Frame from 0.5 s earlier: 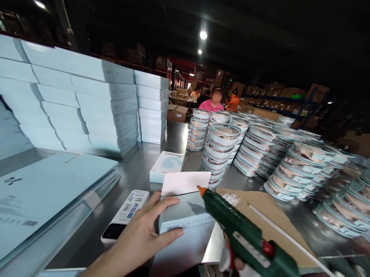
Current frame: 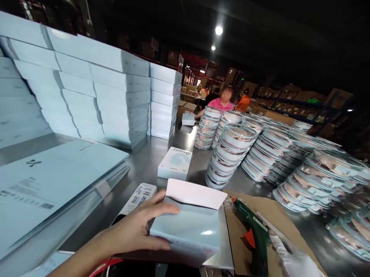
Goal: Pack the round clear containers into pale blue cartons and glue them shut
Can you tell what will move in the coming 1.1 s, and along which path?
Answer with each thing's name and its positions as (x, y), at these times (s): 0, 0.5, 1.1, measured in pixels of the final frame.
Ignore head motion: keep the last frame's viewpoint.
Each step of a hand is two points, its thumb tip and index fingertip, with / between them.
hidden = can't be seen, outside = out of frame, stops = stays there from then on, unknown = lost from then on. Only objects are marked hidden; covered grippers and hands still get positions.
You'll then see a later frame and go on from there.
pale blue carton: (188, 223) (187, 224) (199, 207)
left hand: (166, 248)/(177, 214) (171, 241)/(174, 219) (164, 190)/(165, 174)

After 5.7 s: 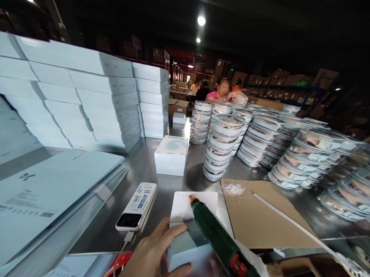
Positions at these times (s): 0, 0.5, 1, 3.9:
green hot glue gun: hidden (273, 226) (255, 213) (255, 213)
pale blue carton: (191, 240) (189, 246) (194, 250) (188, 217)
left hand: (182, 268)/(189, 229) (168, 267)/(173, 230) (175, 275)/(177, 237) (160, 206)/(169, 193)

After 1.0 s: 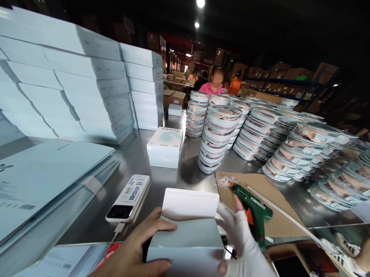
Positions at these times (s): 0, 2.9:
pale blue carton: (186, 240) (180, 209)
left hand: (166, 265)/(170, 228) (151, 198)/(162, 185)
right hand: (226, 240)/(235, 196) (199, 207)/(206, 185)

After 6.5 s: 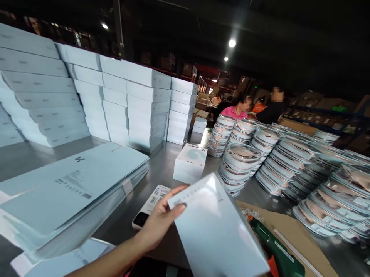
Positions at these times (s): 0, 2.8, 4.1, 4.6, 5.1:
green hot glue gun: (276, 250) (281, 263) hidden (284, 269) (292, 275)
pale blue carton: (219, 231) (193, 152) stops
pale blue carton: hidden (210, 255) (202, 273) outside outside
left hand: (182, 197)/(186, 184) (189, 257)/(196, 222) outside/(196, 256) outside/(185, 260) outside/(174, 255)
right hand: (231, 257)/(233, 225) (282, 276)/outside unknown

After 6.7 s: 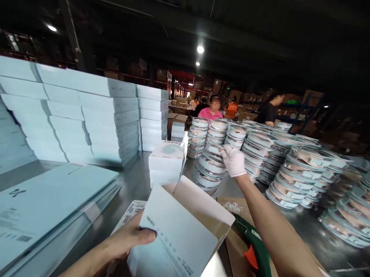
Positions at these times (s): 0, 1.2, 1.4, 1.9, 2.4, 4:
pale blue carton: (182, 229) (189, 246) (184, 251) (164, 250) (171, 242) (284, 244)
round clear container: (217, 155) (220, 209) (186, 221) (141, 225) (163, 233) hidden
left hand: (153, 233)/(172, 219) (161, 261)/(177, 207) (156, 261)/(169, 207) (144, 265)/(150, 201) outside/(147, 221) (258, 211)/(260, 214)
right hand: (219, 149)/(220, 149) (247, 184)/(240, 176) (234, 224)/(235, 208) (173, 238)/(142, 208) (207, 260)/(209, 216) outside

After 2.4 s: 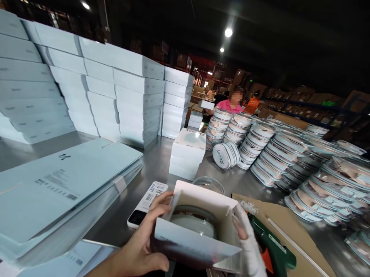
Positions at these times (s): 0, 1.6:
pale blue carton: (198, 232) (307, 261)
left hand: (164, 266)/(173, 206) (281, 220)/(282, 223)
right hand: (236, 261)/(236, 216) outside

